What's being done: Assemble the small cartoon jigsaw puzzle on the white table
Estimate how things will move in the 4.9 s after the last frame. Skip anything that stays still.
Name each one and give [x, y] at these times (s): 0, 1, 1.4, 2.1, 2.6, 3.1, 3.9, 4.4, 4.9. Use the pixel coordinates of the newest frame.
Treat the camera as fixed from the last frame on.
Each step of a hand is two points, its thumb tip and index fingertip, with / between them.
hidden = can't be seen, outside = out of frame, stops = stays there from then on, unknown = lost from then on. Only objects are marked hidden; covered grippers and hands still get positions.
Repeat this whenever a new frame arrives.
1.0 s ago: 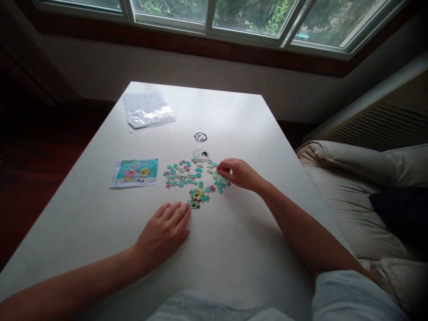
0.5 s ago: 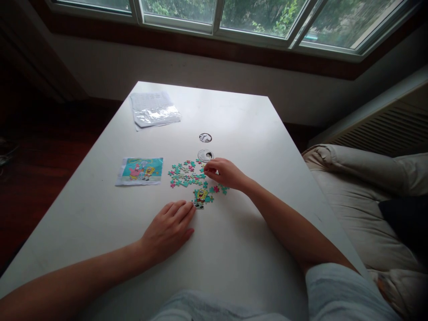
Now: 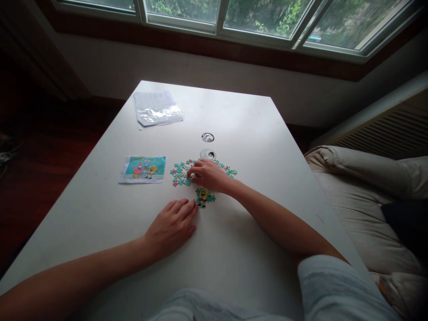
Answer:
small jigsaw piece: hidden [194, 175] [194, 176] [194, 179] [191, 195] [191, 196] [190, 197] [191, 197] hidden
right hand: [193, 178]/[189, 177] [193, 178]/[192, 176] [194, 178]/[194, 175] [195, 179]/[196, 178] [196, 194]/[191, 196] [195, 193]/[193, 195] [193, 196]/[194, 194] [203, 169]/[201, 170] [204, 166]/[201, 167]

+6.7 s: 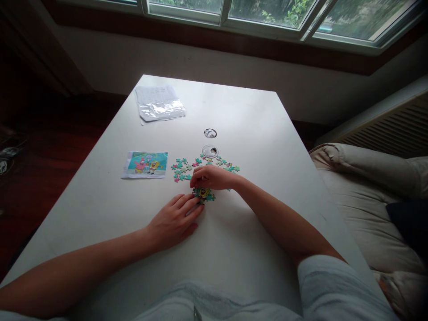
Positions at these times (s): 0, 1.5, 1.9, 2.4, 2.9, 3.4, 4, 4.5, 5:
right hand: [196, 185]/[193, 189] [196, 187]/[191, 188] [194, 187]/[191, 189] [194, 187]/[193, 186] [202, 167]/[199, 168] [213, 154]/[212, 154] [209, 160]/[207, 160] [200, 166]/[198, 165] [192, 162]/[190, 160]

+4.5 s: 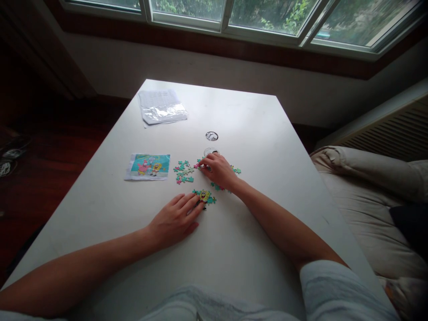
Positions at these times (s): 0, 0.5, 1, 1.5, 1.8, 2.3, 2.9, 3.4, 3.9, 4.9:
small turquoise jigsaw piece: hidden hidden hidden [191, 160] [190, 160] [197, 155] [208, 180] [216, 164] [221, 161] [220, 165]
left hand: [196, 221]/[205, 205] [197, 220]/[207, 206] [196, 221]/[206, 206] [197, 221]/[206, 206] [196, 221]/[206, 206] [196, 221]/[206, 206] [199, 224]/[208, 212] stops
right hand: [202, 169]/[199, 167] [194, 164]/[191, 162] [189, 164]/[184, 162] [194, 158]/[189, 155] [191, 163]/[190, 159] [199, 156]/[195, 152] [208, 181]/[208, 181] [215, 164]/[214, 165] [225, 161]/[219, 160] [219, 166]/[221, 164]

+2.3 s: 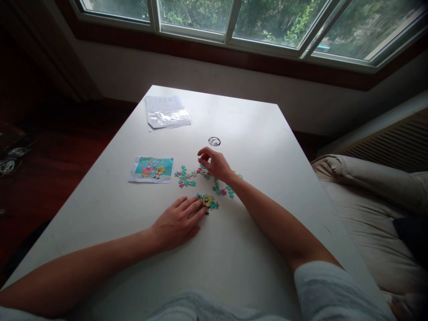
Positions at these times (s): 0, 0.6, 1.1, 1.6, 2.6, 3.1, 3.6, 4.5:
small turquoise jigsaw piece: [200, 160] [210, 185] [218, 169] [223, 165] [222, 170] [211, 176] [200, 193] [198, 193]
right hand: [201, 161]/[198, 157] [209, 185]/[210, 185] [217, 169]/[216, 170] [226, 166]/[221, 165] [221, 171]/[222, 169] [214, 178]/[211, 176] [202, 193]/[200, 194] [199, 192]/[197, 193]

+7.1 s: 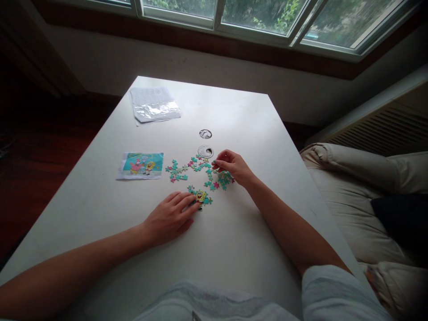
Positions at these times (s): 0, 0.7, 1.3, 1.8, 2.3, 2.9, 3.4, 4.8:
small turquoise jigsaw piece: [215, 166] [205, 173] [195, 184] [194, 186] [194, 186] [194, 187] hidden hidden
left hand: [191, 218]/[201, 206] [191, 217]/[201, 206] [191, 216]/[201, 205] [191, 216]/[201, 206] [191, 216]/[201, 206] [190, 216]/[200, 206] [188, 213]/[199, 202] [189, 210]/[194, 195]
right hand: [215, 162]/[218, 161] [204, 174]/[205, 171] [198, 185]/[194, 184] [196, 187]/[194, 187] [194, 187]/[194, 186] [202, 175]/[200, 177] [219, 163]/[218, 164] [225, 183]/[223, 181]

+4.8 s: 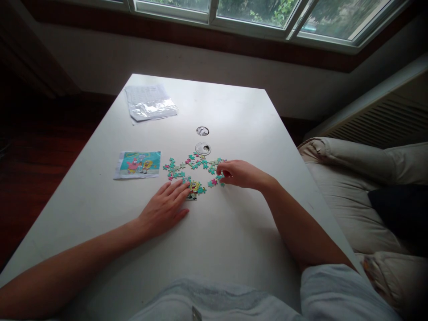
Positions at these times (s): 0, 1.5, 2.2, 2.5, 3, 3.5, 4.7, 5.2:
assembled SpongeBob puzzle section: [194, 188] [194, 189] [194, 189] [193, 191] [192, 202] [193, 201] [201, 199] [201, 199]
small turquoise jigsaw piece: hidden hidden [221, 159] [220, 160] [219, 160] [219, 162] [196, 182] [196, 183]
left hand: [187, 208]/[192, 192] [187, 207]/[192, 192] [187, 207]/[190, 193] [186, 206]/[190, 196] [187, 207]/[189, 206] [190, 217]/[194, 214] [192, 220]/[200, 211] [191, 220]/[200, 211]
right hand: [223, 180]/[221, 177] [211, 189]/[209, 189] [221, 161]/[218, 159] [221, 162]/[219, 161] [219, 162]/[216, 158] [220, 163]/[223, 161] [200, 182]/[196, 182] [197, 181]/[197, 182]

